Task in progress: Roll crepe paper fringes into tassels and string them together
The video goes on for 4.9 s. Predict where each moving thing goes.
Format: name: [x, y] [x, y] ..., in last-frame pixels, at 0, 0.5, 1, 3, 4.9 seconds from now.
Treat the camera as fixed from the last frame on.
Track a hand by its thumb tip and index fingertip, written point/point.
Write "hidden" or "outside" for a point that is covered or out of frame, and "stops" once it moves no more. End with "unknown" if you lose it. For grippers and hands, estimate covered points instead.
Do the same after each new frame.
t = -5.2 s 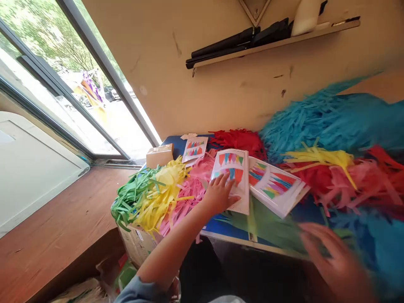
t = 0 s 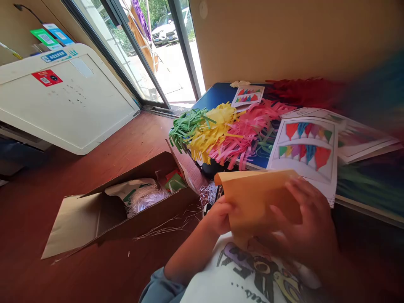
folded orange paper: [260, 205] [251, 206] [252, 206] [230, 94] [223, 101]
printed tassel bunting sheet: [304, 156] [304, 156] [304, 156] [304, 156] [348, 221]
left hand: [240, 212]/[246, 197] [239, 208]/[248, 199] [244, 198]/[247, 193] [267, 103]/[256, 108] [347, 218]/[349, 214]
right hand: [274, 205]/[287, 184] [261, 204]/[270, 191] [261, 209]/[266, 201] outside/[383, 183] unknown

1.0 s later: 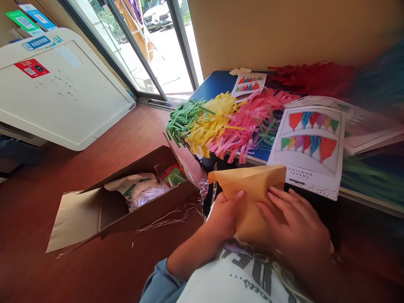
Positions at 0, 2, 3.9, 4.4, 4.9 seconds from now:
folded orange paper: [254, 202] [223, 86] [219, 91] stops
printed tassel bunting sheet: [308, 149] [308, 149] [356, 216] [362, 215] [379, 218]
left hand: [245, 193]/[248, 188] [269, 91]/[258, 97] [357, 213]/[358, 208] [364, 211]/[365, 207] [367, 210]/[365, 207]
right hand: [263, 203]/[268, 196] outside/[390, 175] unknown

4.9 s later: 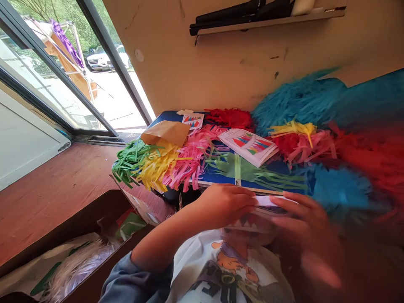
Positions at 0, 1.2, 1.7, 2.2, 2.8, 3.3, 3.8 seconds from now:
printed tassel bunting sheet: [260, 212] [278, 219] [292, 228] [294, 234] [296, 230] [283, 222] [281, 220]
left hand: [254, 209]/[258, 206] [274, 228]/[264, 205] [286, 217]/[284, 227] [281, 223]/[286, 230] [285, 257]/[282, 205] [271, 222]/[274, 216] [269, 219]/[271, 215]
right hand: [328, 284]/[272, 221] [376, 259]/[337, 225] [288, 236]/[296, 229] unknown

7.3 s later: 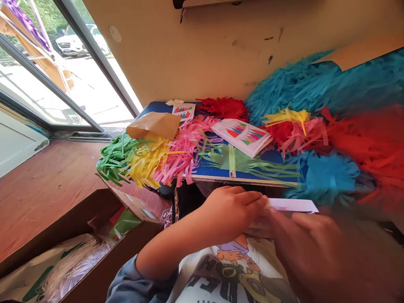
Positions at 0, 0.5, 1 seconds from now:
printed tassel bunting sheet: [278, 212] [274, 202] [275, 204]
right hand: [280, 234]/[266, 212] [276, 216]/[265, 205] [283, 212]/[271, 206]

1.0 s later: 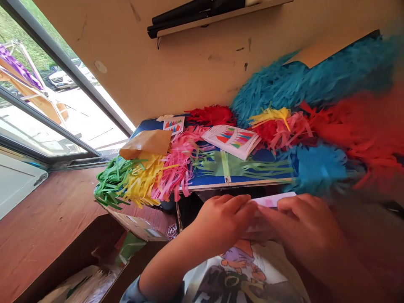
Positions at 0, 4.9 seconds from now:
folded orange paper: [146, 144] [166, 185]
left hand: [253, 218]/[256, 209] [125, 196]/[124, 199]
right hand: [274, 214]/[264, 209] [216, 169]/[207, 170]

